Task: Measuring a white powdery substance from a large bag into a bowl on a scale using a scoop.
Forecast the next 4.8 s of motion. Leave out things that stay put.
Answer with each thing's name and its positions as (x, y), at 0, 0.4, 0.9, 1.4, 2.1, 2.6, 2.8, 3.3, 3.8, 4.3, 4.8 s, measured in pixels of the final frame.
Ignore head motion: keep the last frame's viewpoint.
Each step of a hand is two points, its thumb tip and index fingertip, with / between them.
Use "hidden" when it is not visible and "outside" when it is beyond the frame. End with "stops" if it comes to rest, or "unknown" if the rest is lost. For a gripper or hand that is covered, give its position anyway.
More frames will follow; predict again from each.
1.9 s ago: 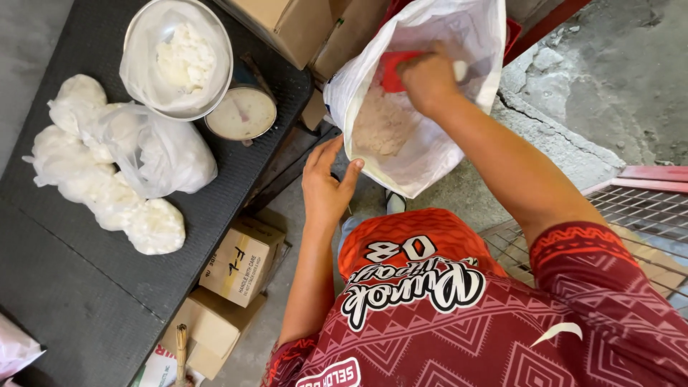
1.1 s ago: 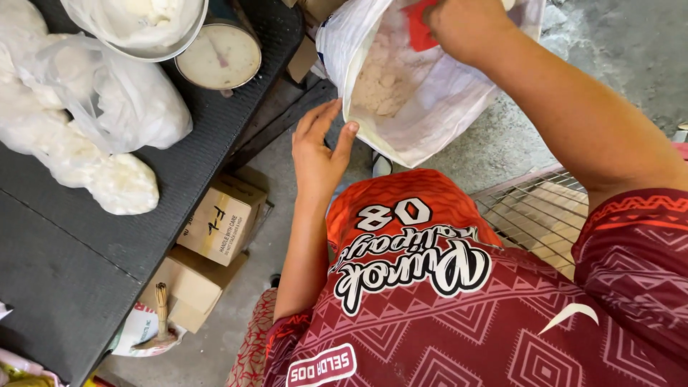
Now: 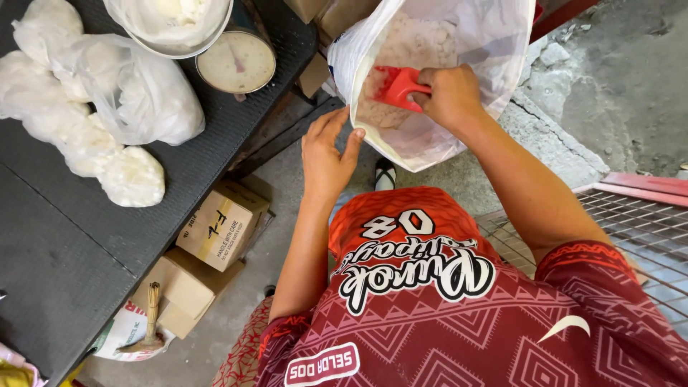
red plastic scoop: (402, 88) (414, 83) (439, 81) (339, 51) (174, 2) outside outside outside outside (433, 33) (377, 74)
left hand: (360, 132)/(348, 110) (362, 132)/(349, 109) (318, 112)/(303, 84) (234, 95)/(208, 66) (145, 72)/(114, 47) (156, 59)/(126, 31) (148, 66)/(114, 33) (241, 66)/(219, 28) (290, 71)/(276, 37) (298, 93)/(289, 64) (317, 111)/(313, 83)
right hand: (412, 98)/(416, 82) (434, 97)/(446, 83) (477, 97)/(481, 84) (382, 60)/(391, 53) (193, 3)/outside outside outside outside outside/(428, 6) (473, 53)/(483, 54) (388, 87)/(395, 74)

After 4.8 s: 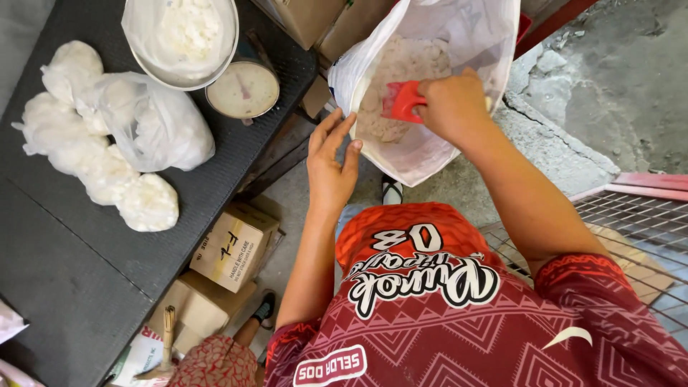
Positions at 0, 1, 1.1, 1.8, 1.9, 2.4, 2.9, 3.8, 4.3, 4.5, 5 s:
red plastic scoop: (404, 101) (388, 95) (394, 101) (414, 107) (418, 109) (435, 84) (309, 42) (190, 22) outside (204, 2) (351, 19)
left hand: (357, 140)/(353, 115) (363, 144)/(359, 119) (364, 145)/(361, 121) (365, 143)/(361, 119) (361, 140)/(355, 114) (308, 122)/(293, 93) (215, 107)/(189, 77) (181, 81)/(153, 50) (186, 92)/(157, 63) (180, 103)/(148, 74) (277, 109)/(259, 81)
right hand: (416, 112)/(421, 101) (398, 107)/(407, 100) (402, 114)/(410, 104) (432, 122)/(444, 107) (443, 124)/(455, 110) (478, 98)/(488, 90) (342, 44)/(350, 30) (206, 22)/outside (217, 6)/outside (236, 10)/outside (383, 40)/(392, 33)

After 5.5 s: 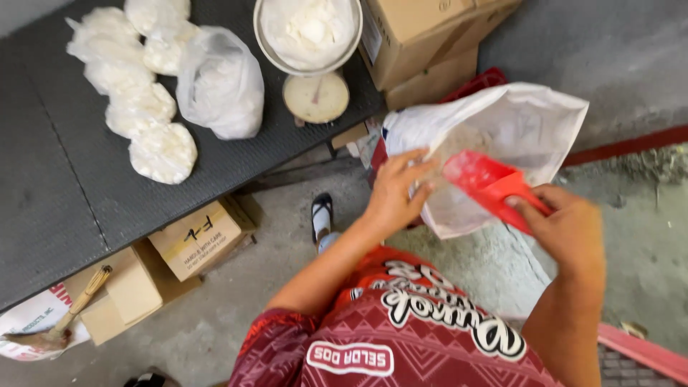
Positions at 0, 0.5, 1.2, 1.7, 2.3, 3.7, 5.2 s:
red plastic scoop: (492, 188) (459, 212) (467, 204) (471, 196) (459, 193) (482, 209) (490, 212)
left hand: (432, 184)/(435, 160) (444, 256)/(446, 235) (385, 313)/(380, 291) (426, 260)/(432, 238) (467, 196)/(452, 206) (435, 225)/(454, 198) (434, 225)/(436, 189)
right hand: (514, 201)/(527, 193) (456, 231)/(465, 207) (471, 213)/(483, 188) (482, 205)/(485, 209) (472, 202)/(476, 197) (479, 227)/(490, 226) (505, 229)/(519, 227)

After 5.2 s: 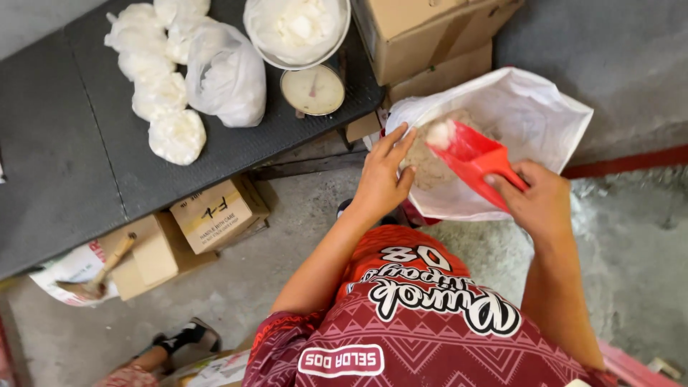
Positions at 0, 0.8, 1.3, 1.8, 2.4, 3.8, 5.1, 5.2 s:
red plastic scoop: (475, 161) (385, 75) outside outside (330, 1) (433, 109) (404, 97) (407, 96)
left hand: (410, 170)/(411, 130) (251, 89)/(232, 50) (237, 50)/(226, 8) (233, 30)/outside (224, 37)/(206, 3) (343, 137)/(345, 104) (337, 134)/(338, 93) (336, 127)/(334, 85)
right hand: (490, 178)/(506, 176) (414, 92)/(428, 93) (285, 6)/outside (278, 18)/outside (347, 24)/(355, 26) (442, 115)/(448, 111) (414, 113)/(430, 110) (419, 110)/(437, 104)

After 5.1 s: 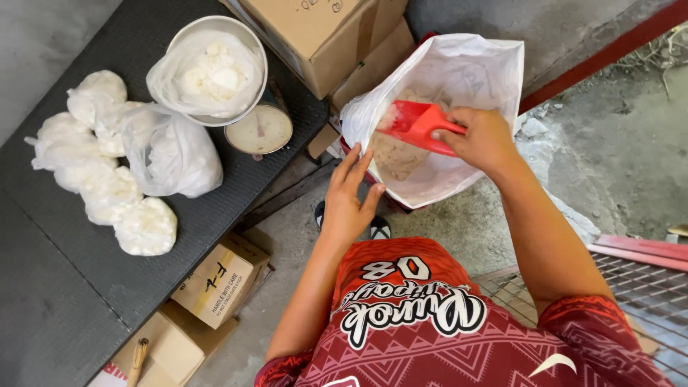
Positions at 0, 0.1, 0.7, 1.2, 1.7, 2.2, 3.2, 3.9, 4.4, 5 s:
red plastic scoop: (419, 125) (425, 125) (466, 120) (401, 96) (295, 72) (247, 52) (306, 64) (434, 85) (447, 130) (407, 140)
left hand: (381, 188)/(369, 152) (380, 183)/(365, 147) (362, 168)/(346, 138) (310, 152)/(286, 125) (277, 137)/(237, 109) (276, 128)/(262, 109) (271, 137)/(250, 111) (365, 154)/(345, 121) (378, 170)/(376, 140) (372, 179)/(369, 153)
right hand: (436, 137)/(448, 128) (444, 135)/(457, 123) (497, 132)/(503, 131) (439, 103)/(450, 97) (317, 74)/(326, 52) (271, 61)/(281, 46) (337, 83)/(356, 80) (461, 108)/(478, 112) (463, 146)/(481, 135) (423, 138)/(422, 134)

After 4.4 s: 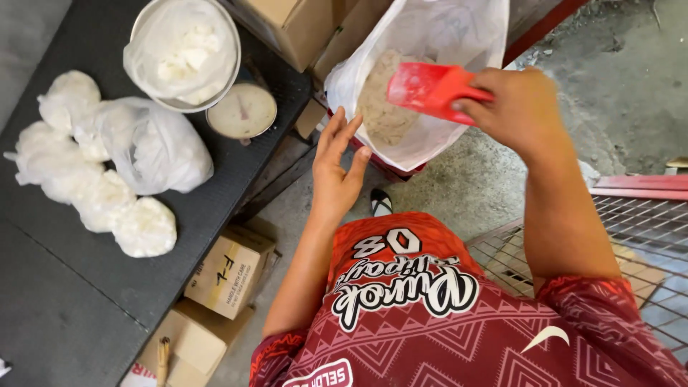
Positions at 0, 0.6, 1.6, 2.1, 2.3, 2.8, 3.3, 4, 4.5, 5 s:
red plastic scoop: (435, 91) (397, 107) (396, 85) (411, 86) (408, 89) (380, 105) (408, 98) (325, 63) (206, 47) (207, 54)
left hand: (367, 148)/(360, 116) (363, 158)/(356, 131) (358, 162)/(360, 137) (359, 159)/(358, 135) (359, 159)/(358, 135) (361, 160)/(360, 138) (353, 156)/(350, 134) (229, 134)/(207, 112) (172, 75)/(188, 62) (166, 87)/(159, 45)
right hand: (456, 106)/(474, 91) (413, 102)/(412, 98) (411, 93)/(414, 83) (423, 95)/(427, 82) (419, 97)/(422, 78) (387, 111)/(399, 98) (428, 109)/(444, 91) (362, 64)/(374, 51) (223, 45)/(226, 11) (227, 59)/(235, 31)

